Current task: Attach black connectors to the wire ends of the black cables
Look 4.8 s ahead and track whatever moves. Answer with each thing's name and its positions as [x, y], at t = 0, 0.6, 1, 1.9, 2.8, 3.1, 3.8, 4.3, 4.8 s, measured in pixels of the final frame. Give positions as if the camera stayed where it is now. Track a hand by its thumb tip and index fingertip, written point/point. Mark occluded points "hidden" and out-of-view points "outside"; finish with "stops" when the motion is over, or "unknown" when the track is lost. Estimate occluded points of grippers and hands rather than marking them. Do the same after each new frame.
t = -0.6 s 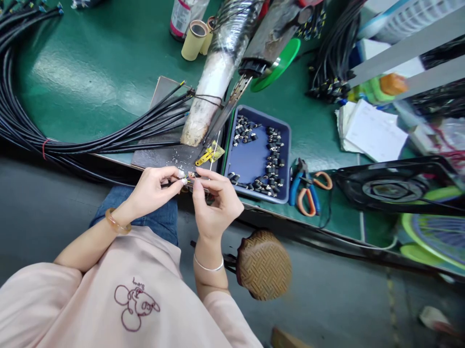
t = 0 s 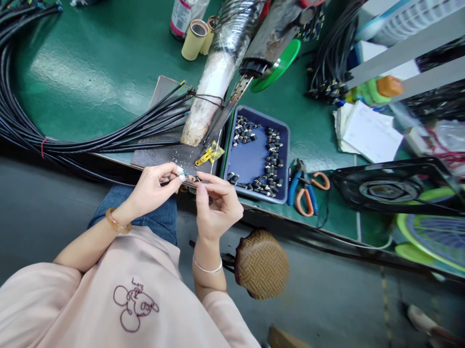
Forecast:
black cable with colored wire ends: [171, 180] [172, 180] [176, 171] [174, 174] [179, 165] [180, 163] [180, 162] [179, 172] [175, 178]
small black connector: [195, 179] [196, 176] [196, 170] [207, 172] [202, 162] [201, 161] [201, 162] [201, 170] [198, 173]
left hand: [184, 178]/[180, 183] [187, 183]/[183, 187] [190, 176]/[187, 181] [191, 178]/[190, 178] [192, 168]/[188, 176] [194, 165]/[190, 173] [193, 166]/[189, 174] [194, 179]/[191, 179] [195, 185]/[184, 180]
right hand: [196, 187]/[196, 188] [202, 181]/[202, 186] [197, 176]/[199, 181] [208, 178]/[207, 181] [199, 171]/[200, 177] [200, 169]/[199, 174] [199, 170]/[198, 177] [200, 172]/[201, 177] [194, 178]/[193, 182]

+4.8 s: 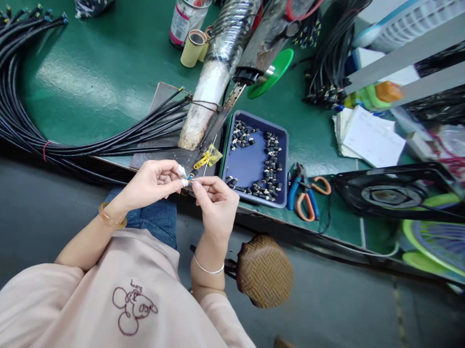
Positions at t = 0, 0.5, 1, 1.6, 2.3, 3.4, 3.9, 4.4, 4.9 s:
small black connector: [195, 176] [194, 177] [196, 184] [197, 183] [196, 188] [191, 179] stops
left hand: [192, 188]/[182, 183] [187, 184]/[182, 188] [186, 194]/[186, 195] [184, 188]/[184, 193] [184, 195]/[180, 195] [187, 193]/[178, 187] [187, 192]/[180, 188] [186, 192]/[181, 192] [186, 189]/[179, 188]
right hand: [192, 182]/[191, 186] [190, 188]/[187, 188] [194, 189]/[195, 195] [193, 183]/[195, 181] [191, 189]/[193, 186] [190, 187]/[189, 189] [195, 189]/[194, 187] [192, 190]/[188, 191] [235, 201]/[240, 192]

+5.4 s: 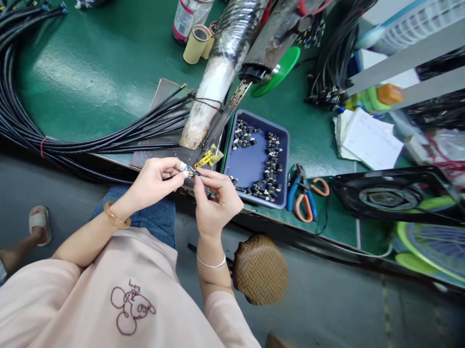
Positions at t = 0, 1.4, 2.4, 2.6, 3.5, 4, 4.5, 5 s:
black cable with colored wire ends: [173, 174] [174, 163] [174, 168] [172, 165] [175, 167] [174, 174] [171, 171] [171, 172]
left hand: [187, 178]/[184, 182] [187, 168]/[185, 173] [190, 173]/[182, 177] [187, 170]/[183, 172] [189, 170]/[185, 175] [191, 179]/[188, 175] [188, 174]/[182, 176] [189, 174]/[181, 178]
right hand: [195, 178]/[196, 181] [195, 175]/[196, 183] [198, 170]/[200, 177] [195, 171]/[196, 179] [199, 172]/[202, 181] [203, 172]/[206, 180] [196, 176]/[201, 182] [195, 179]/[199, 185]

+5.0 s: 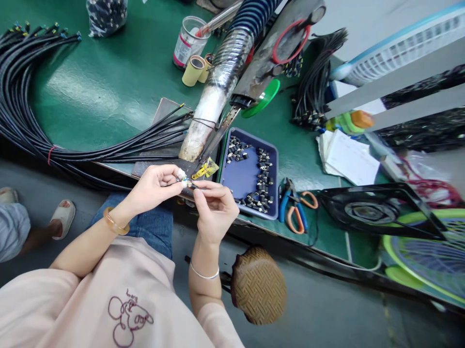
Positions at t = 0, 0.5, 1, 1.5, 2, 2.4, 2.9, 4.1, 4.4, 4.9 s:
small black connector: [195, 186] [195, 185] [194, 178] [198, 176] [198, 174] [198, 176] [198, 174] [196, 189] stops
left hand: [188, 185]/[181, 188] [190, 185]/[184, 187] [187, 178]/[181, 179] [190, 177]/[184, 180] [190, 176]/[184, 180] [190, 177]/[183, 181] [190, 175]/[183, 180] [186, 195]/[182, 199] [184, 191]/[184, 195] [187, 191]/[188, 197]
right hand: [194, 189]/[198, 195] [195, 190]/[196, 195] [227, 190]/[231, 190] [197, 185]/[196, 189] [197, 184]/[196, 188] [197, 183]/[196, 187] [196, 180]/[195, 184] [203, 193]/[209, 181] [191, 198]/[184, 192] [198, 188]/[192, 184]

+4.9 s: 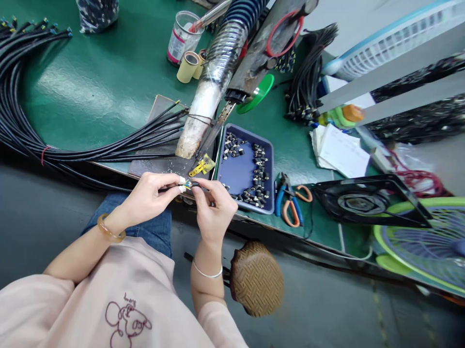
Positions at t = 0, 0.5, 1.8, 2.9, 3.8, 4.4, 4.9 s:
black cable with colored wire ends: [171, 187] [169, 180] [170, 178] [165, 185] [172, 181] [174, 171] [175, 169]
small black connector: [195, 184] [192, 176] [193, 174] [190, 181] [193, 179] [193, 171] [195, 171]
left hand: [184, 189]/[185, 195] [184, 180]/[183, 183] [185, 180]/[184, 186] [180, 188]/[180, 192] [183, 182]/[177, 191] [187, 174]/[179, 182] [189, 173]/[180, 182]
right hand: [195, 185]/[189, 181] [241, 188]/[245, 183] [194, 184]/[194, 189] [189, 192]/[185, 179] [191, 185]/[190, 188] stops

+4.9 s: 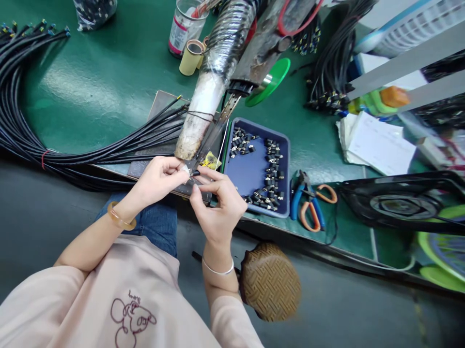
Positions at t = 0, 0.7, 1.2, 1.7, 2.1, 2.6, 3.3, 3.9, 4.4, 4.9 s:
black cable with colored wire ends: [174, 171] [172, 189] [167, 187] [169, 188] [170, 185] [171, 179] [172, 176] [171, 182] [171, 189] [167, 191]
small black connector: [195, 173] [197, 187] [194, 185] [195, 185] [194, 184] [194, 178] [195, 174] [194, 180] [196, 192] [192, 193]
left hand: [188, 176]/[180, 184] [185, 194]/[182, 196] [180, 188]/[183, 190] [182, 188]/[182, 192] [181, 186]/[182, 190] [184, 179]/[184, 181] [184, 174]/[186, 178] [183, 181]/[182, 185] [180, 192]/[184, 193] [182, 193]/[182, 198]
right hand: [193, 186]/[194, 193] [195, 184]/[192, 192] [191, 188]/[188, 189] [192, 188]/[188, 190] [197, 185]/[195, 182] [192, 185]/[193, 191] [192, 182]/[192, 189] [199, 187]/[200, 190] [195, 187]/[192, 197] [189, 194]/[187, 188]

